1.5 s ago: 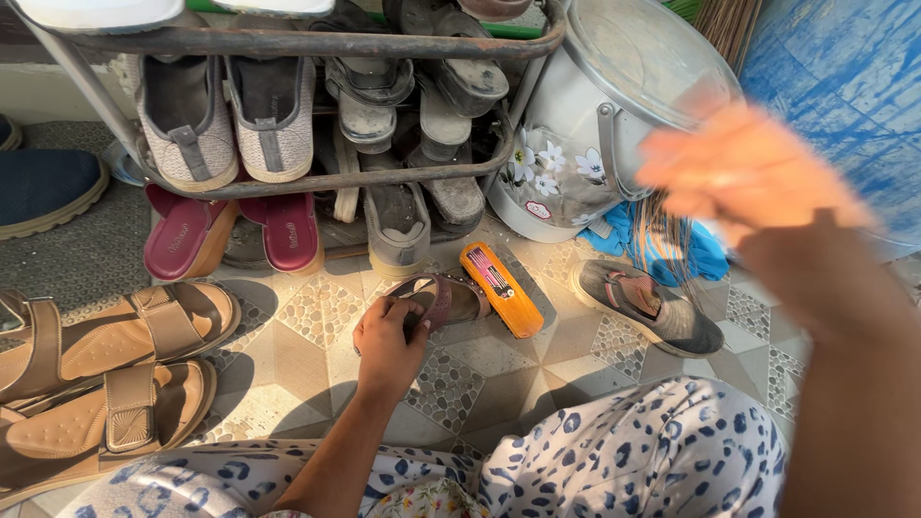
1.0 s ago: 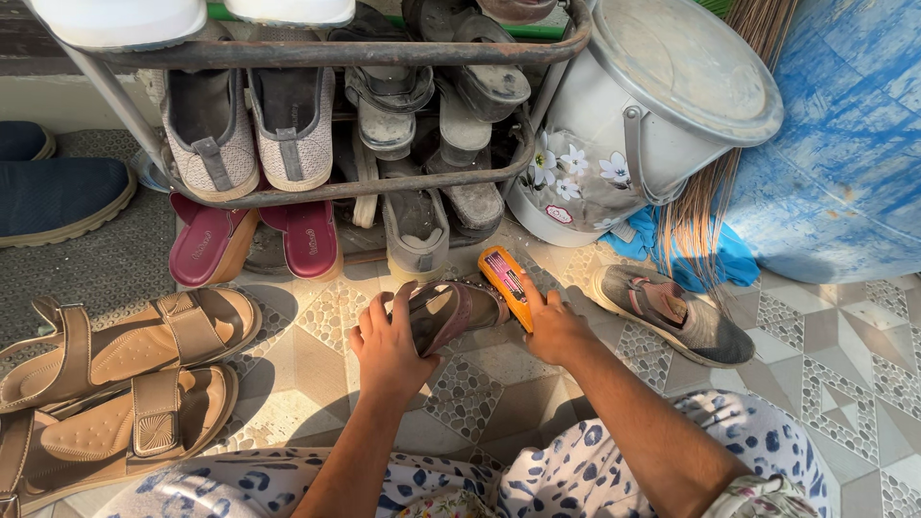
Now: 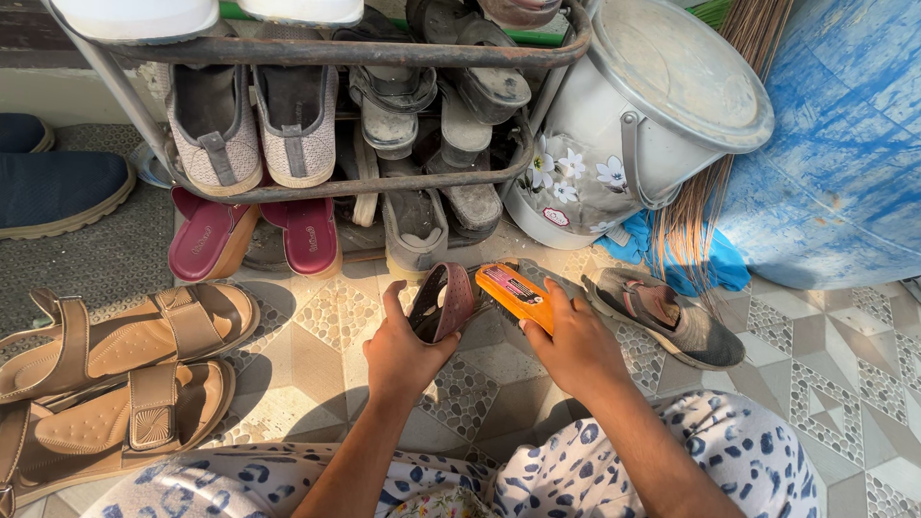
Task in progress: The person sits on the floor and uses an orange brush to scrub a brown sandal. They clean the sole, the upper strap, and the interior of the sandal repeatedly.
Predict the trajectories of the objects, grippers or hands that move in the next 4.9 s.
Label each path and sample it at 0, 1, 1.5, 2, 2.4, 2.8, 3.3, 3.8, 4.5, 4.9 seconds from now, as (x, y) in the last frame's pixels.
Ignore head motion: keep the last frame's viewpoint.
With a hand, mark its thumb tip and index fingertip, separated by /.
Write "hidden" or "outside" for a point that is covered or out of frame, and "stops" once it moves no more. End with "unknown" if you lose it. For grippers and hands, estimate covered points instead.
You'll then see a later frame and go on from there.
orange shoe brush: (518, 296) (544, 268) (597, 246) (573, 257) (571, 233) (572, 230) (575, 236) (595, 238) (617, 213) (642, 207)
brown sandal with maroon strap: (448, 301) (463, 297) (450, 291) (402, 204) (397, 63) outside outside outside stops
brown sandal with maroon strap: (520, 11) (520, 11) (520, 11) (520, 11) (520, 11) (520, 11) (520, 11) outside outside (567, 159)
left hand: (455, 337)/(401, 281) (468, 327)/(409, 292) (446, 331)/(394, 313) (439, 272)/(374, 224) (480, 102)/(414, 37) (520, 26)/(473, 0) outside outside outside (522, 265)/(504, 193)
right hand: (527, 324)/(553, 278) (547, 307)/(574, 271) (624, 277)/(610, 261) (597, 270)/(585, 264) (599, 258)/(583, 251) (601, 248)/(582, 246) (609, 254)/(592, 253) (623, 259)/(603, 255) (641, 249)/(619, 236) (666, 243)/(630, 230)

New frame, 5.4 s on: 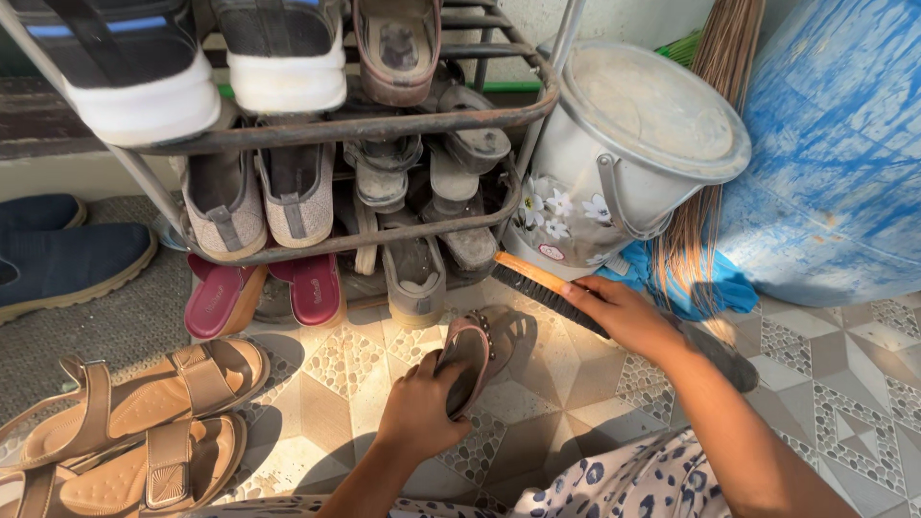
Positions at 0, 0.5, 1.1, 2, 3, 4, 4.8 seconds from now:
orange shoe brush: (551, 292) (537, 293) (544, 297) (462, 367) (452, 368) (452, 381) (485, 334)
brown sandal with maroon strap: (472, 357) (467, 343) (465, 339) (451, 341) (448, 342) (448, 343) (447, 360)
left hand: (463, 428)/(461, 363) (469, 418)/(448, 341) (455, 421)/(446, 338) (402, 398)/(396, 319) (399, 350)/(388, 329) (401, 331)/(401, 351) (415, 360)/(409, 358)
right hand: (568, 289)/(565, 291) (547, 308)/(569, 297) (545, 312)/(574, 296) (487, 398)/(487, 349) (470, 398)/(474, 348) (475, 406)/(472, 359) (507, 354)/(509, 315)

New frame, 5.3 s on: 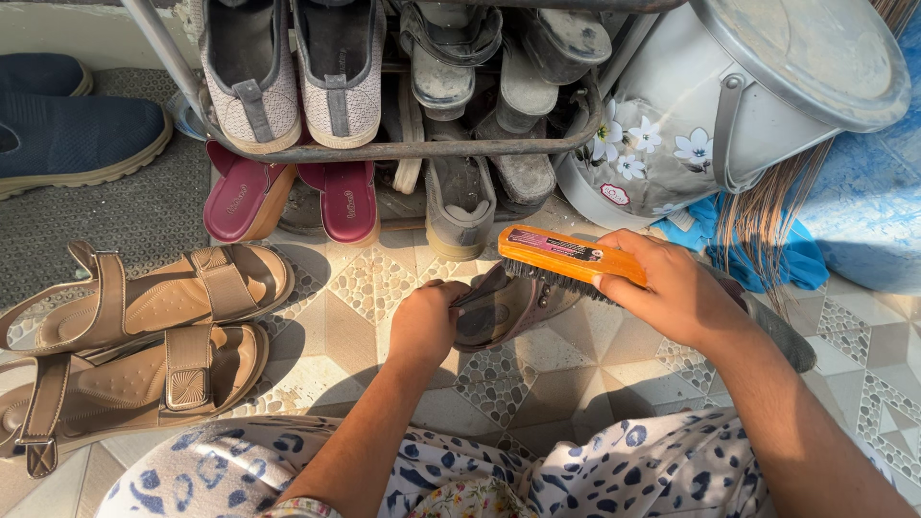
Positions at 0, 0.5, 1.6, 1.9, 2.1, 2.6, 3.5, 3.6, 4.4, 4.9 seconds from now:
orange shoe brush: (570, 260) (529, 304) (517, 299) (532, 277) (536, 272) (544, 253) (549, 265) (550, 265) (558, 247) (553, 287)
brown sandal with maroon strap: (515, 299) (517, 281) (519, 279) (515, 304) (514, 303) (515, 296) (516, 304) (517, 305) (518, 283) (502, 289)
left hand: (452, 310)/(466, 289) (448, 305)/(457, 273) (447, 308)/(455, 292) (442, 310)/(455, 292) (444, 310)/(455, 291) (441, 308)/(455, 292) (477, 324)/(472, 289) (497, 354)/(485, 295) (501, 304)/(479, 292) (495, 294)/(476, 297)
right hand: (602, 284)/(602, 249) (551, 330)/(547, 282) (531, 320)/(550, 289) (545, 310)/(555, 256) (551, 304)/(559, 248) (550, 285)/(570, 237) (556, 294)/(581, 251) (558, 291)/(582, 250) (569, 270)/(587, 240) (561, 326)/(572, 291)

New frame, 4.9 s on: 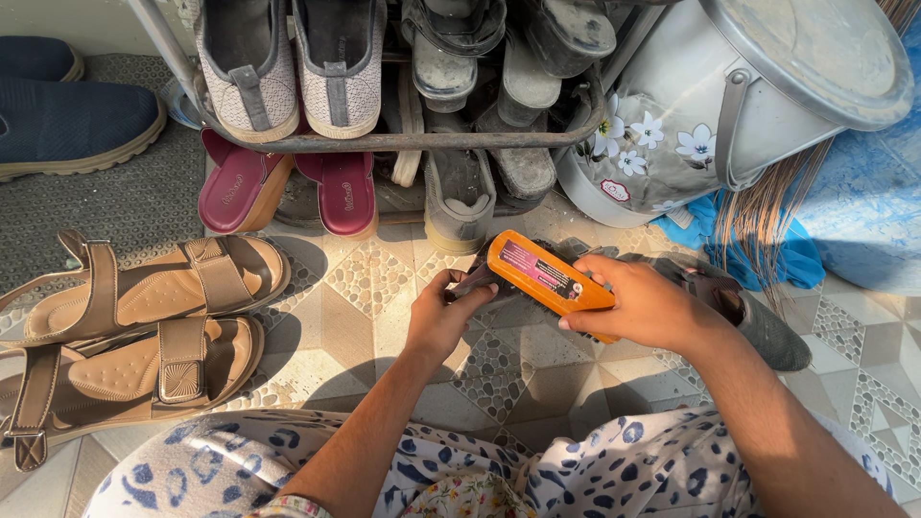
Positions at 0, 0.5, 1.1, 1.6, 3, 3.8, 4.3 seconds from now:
orange shoe brush: (553, 283) (571, 269) (553, 285) (572, 266) (552, 273) (564, 254) (531, 267)
brown sandal with maroon strap: (501, 285) (509, 268) (497, 278) (509, 267) (490, 271) (506, 269) (501, 282)
right hand: (561, 322)/(571, 287) (575, 307)/(596, 279) (558, 328)/(573, 294) (575, 305)/(593, 274) (563, 317)/(578, 281) (580, 292)/(597, 256) (548, 305)/(562, 261)

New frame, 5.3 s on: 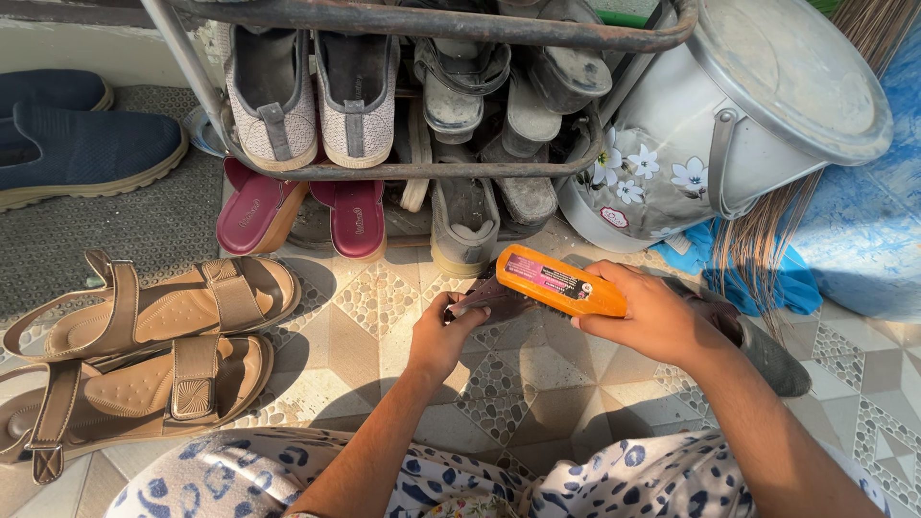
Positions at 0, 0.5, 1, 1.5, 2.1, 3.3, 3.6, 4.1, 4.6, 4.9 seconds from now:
orange shoe brush: (561, 283) (551, 284) (570, 274) (569, 281) (570, 282) (595, 271) (595, 269) (570, 299) (582, 271) (577, 268)
brown sandal with maroon strap: (504, 298) (500, 299) (512, 287) (510, 288) (509, 292) (523, 287) (524, 289) (531, 328) (538, 314) (526, 305)
left hand: (484, 312)/(471, 308) (482, 305)/(470, 308) (475, 293)/(467, 305) (475, 292)/(468, 302) (468, 287)/(478, 311) (473, 290)/(466, 303) (466, 290)/(460, 305) (475, 322)/(467, 320) (508, 360)/(504, 347) (501, 329)/(493, 323)
right hand: (582, 323)/(590, 274) (565, 324)/(578, 273) (583, 317)/(599, 269) (582, 320)/(597, 280) (582, 321)/(601, 277) (608, 315)/(627, 267) (609, 311)/(630, 269) (586, 337)/(600, 284) (595, 310)/(616, 267) (588, 310)/(606, 266)

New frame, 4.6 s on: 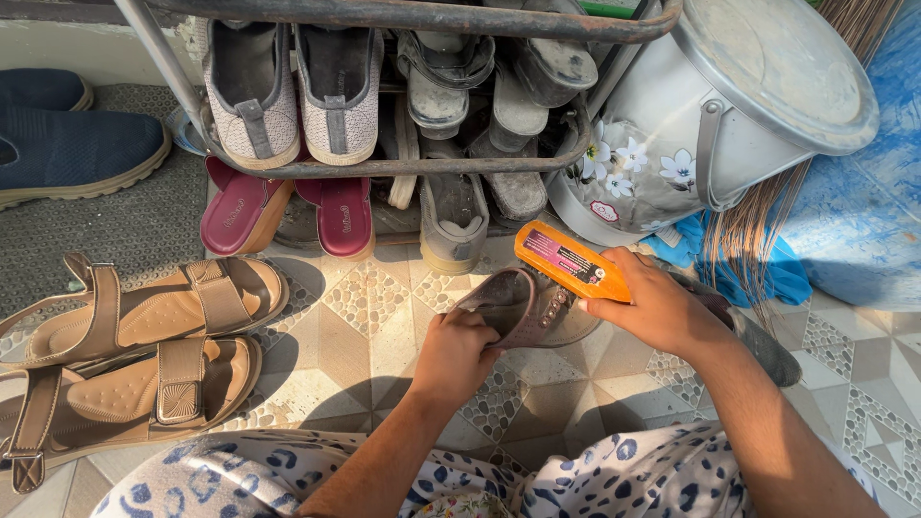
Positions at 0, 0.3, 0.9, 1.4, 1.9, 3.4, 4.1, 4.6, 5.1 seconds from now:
orange shoe brush: (573, 265) (567, 262) (579, 276) (561, 286) (547, 296) (559, 273) (565, 266) (545, 292) (581, 269)
brown sandal with maroon strap: (530, 309) (517, 300) (513, 302) (507, 303) (501, 311) (500, 303) (502, 300) (507, 309) (519, 305)
left hand: (500, 356)/(496, 342) (492, 325)/(484, 319) (478, 320)/(474, 315) (480, 321)/(473, 316) (475, 314)/(466, 312) (481, 301)/(478, 299) (479, 303)/(481, 298) (472, 315)/(471, 303) (475, 330)/(476, 314)
right hand: (586, 304)/(607, 261) (579, 305)/(597, 260) (594, 316)/(610, 266) (569, 326)/(591, 290) (560, 331)/(571, 290) (571, 308)/(587, 266) (582, 299)/(597, 262) (561, 322)/(576, 283) (593, 301)/(616, 266)

